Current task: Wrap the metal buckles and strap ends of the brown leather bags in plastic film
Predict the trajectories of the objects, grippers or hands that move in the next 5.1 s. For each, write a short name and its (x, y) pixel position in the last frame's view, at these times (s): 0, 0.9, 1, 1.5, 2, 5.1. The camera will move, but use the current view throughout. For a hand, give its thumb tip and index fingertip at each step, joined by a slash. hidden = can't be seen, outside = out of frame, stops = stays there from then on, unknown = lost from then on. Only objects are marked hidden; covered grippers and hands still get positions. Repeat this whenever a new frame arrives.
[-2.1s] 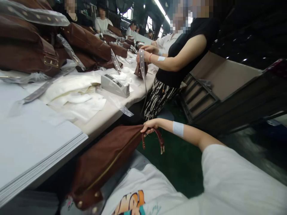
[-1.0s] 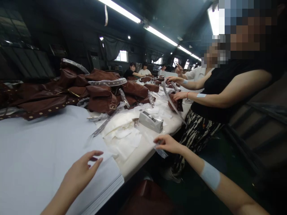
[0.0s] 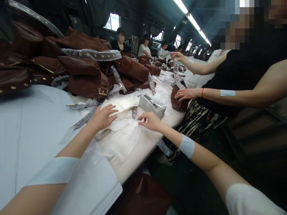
small clear plastic film: hidden (125, 126) (125, 126) (119, 125) (121, 122) hidden
left hand: (117, 116)/(118, 112) (113, 146)/(112, 143) (111, 147)/(110, 141) (116, 146)/(116, 137) outside/(135, 209) unknown
right hand: (140, 123)/(139, 118) (141, 133)/(141, 130) (142, 132)/(140, 128) (121, 120)/(122, 116) (126, 118)/(127, 117) unknown

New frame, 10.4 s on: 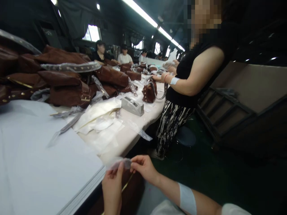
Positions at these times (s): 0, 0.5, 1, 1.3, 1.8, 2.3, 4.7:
brown leather bag with gold zipper: (128, 191) (132, 183) (135, 177) (112, 199) outside outside outside
small clear plastic film: (118, 164) (124, 161) (128, 158) (130, 160) (130, 162) (131, 161) (124, 171)

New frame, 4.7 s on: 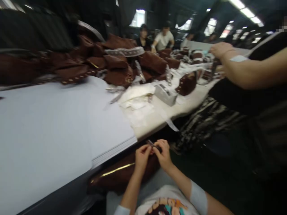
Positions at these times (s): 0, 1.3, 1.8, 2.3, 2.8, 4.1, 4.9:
brown leather bag with gold zipper: (123, 172) hidden hidden (141, 155) (133, 160) (132, 160) (149, 157)
small clear plastic film: (151, 144) hidden hidden (154, 140) (158, 139) (155, 141) (154, 149)
right hand: (148, 144)/(150, 145) (180, 99)/(180, 102) (175, 82)/(176, 86) (183, 93)/(185, 94) (166, 138)/(167, 139) (162, 141)/(162, 140) (169, 134)/(169, 134)

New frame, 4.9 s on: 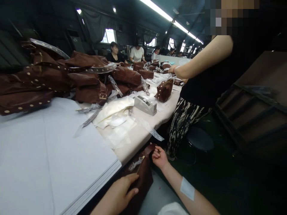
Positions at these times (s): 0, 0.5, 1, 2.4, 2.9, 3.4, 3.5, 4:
brown leather bag with gold zipper: (137, 182) (134, 196) (129, 197) (146, 166) (143, 177) (137, 185) (130, 198) (127, 205)
right hand: (154, 145)/(154, 145) (169, 154)/(169, 145) (173, 142)/(166, 139) (139, 150)/(139, 149) (140, 150)/(139, 149) (139, 158)/(136, 155) (140, 157)/(137, 153) (133, 157)/(133, 153)

